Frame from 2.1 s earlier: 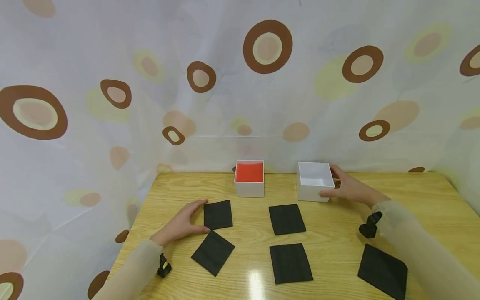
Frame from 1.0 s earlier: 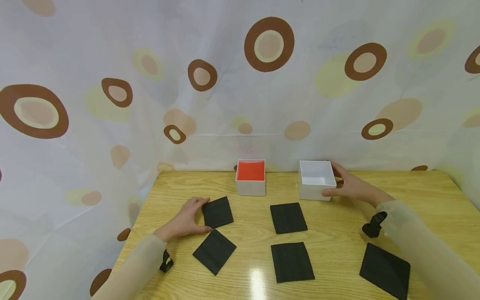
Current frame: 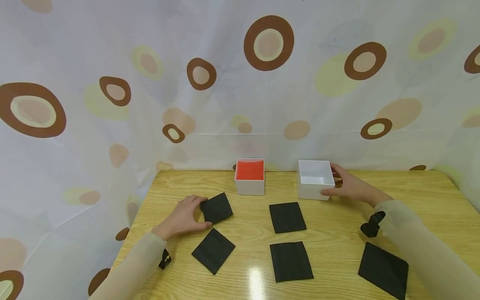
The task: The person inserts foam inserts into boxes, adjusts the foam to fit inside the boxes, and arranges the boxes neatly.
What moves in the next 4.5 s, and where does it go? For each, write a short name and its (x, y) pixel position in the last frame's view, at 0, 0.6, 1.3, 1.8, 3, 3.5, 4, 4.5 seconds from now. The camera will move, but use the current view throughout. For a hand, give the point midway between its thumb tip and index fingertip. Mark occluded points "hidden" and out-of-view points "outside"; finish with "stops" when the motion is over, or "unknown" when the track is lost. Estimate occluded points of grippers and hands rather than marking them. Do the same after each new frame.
black square foam insert: (217, 208) (226, 200) (284, 177) (306, 171) (314, 172) stops
left hand: (217, 209) (225, 201) (277, 176) (299, 169) (309, 174) (310, 180) (310, 185) (310, 187)

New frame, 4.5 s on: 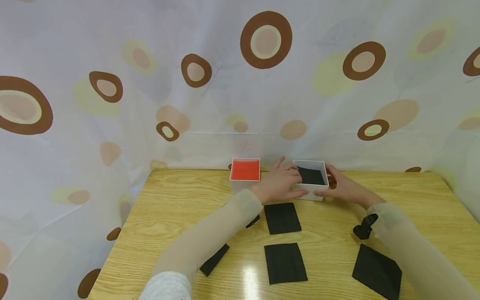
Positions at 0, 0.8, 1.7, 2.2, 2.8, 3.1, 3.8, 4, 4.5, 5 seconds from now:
black square foam insert: (215, 259) (215, 259) (215, 259) (215, 259) (215, 259) (215, 259) (204, 256) (204, 255) (205, 252) (205, 247)
left hand: (306, 188) (314, 189) (303, 190) (268, 214) (226, 233) (210, 238) (211, 242) (210, 241) (211, 240) (211, 235)

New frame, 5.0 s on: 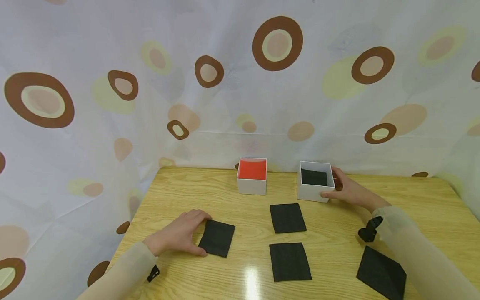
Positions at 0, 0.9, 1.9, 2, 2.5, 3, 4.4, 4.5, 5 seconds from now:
black square foam insert: (217, 238) (222, 238) (225, 228) (230, 225) (258, 205) (285, 184) (316, 175) stops
left hand: (218, 232) (226, 230) (231, 224) (234, 221) (259, 201) (285, 181) (316, 171) stops

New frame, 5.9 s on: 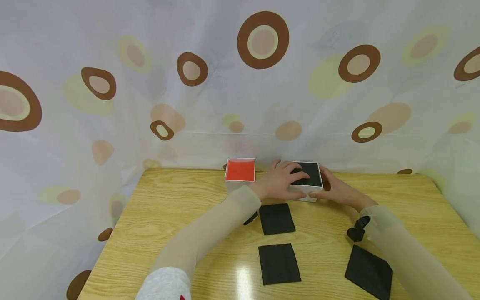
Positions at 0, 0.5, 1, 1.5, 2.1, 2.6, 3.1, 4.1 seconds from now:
left hand: (310, 185) (309, 186) (310, 188) (307, 188) (305, 190) (301, 189) (282, 207) (274, 215)

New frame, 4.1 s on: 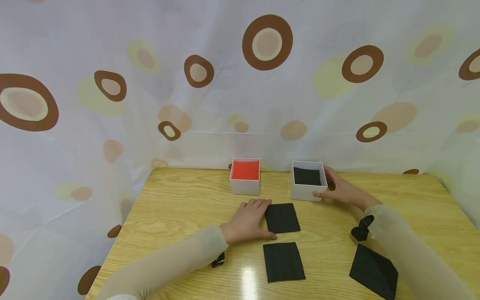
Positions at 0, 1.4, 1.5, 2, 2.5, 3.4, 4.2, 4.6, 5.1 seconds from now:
black square foam insert: (282, 217) (279, 218) (279, 219) (283, 216) (295, 193) (309, 175) stops
left hand: (278, 214) (276, 216) (276, 217) (279, 213) (289, 191) (306, 175) (316, 183) (318, 188) (314, 190)

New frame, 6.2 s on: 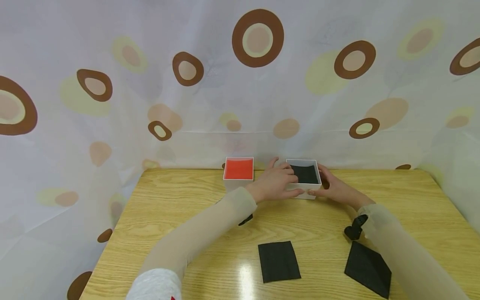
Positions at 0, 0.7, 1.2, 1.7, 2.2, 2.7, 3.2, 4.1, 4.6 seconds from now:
black square foam insert: (279, 262) (279, 262) (279, 262) (279, 262) (279, 262) (279, 260) (277, 256) (275, 243) (284, 216)
left hand: (302, 188) (300, 183) (289, 209) (280, 238) (276, 254) (274, 254) (272, 253) (270, 241) (277, 216)

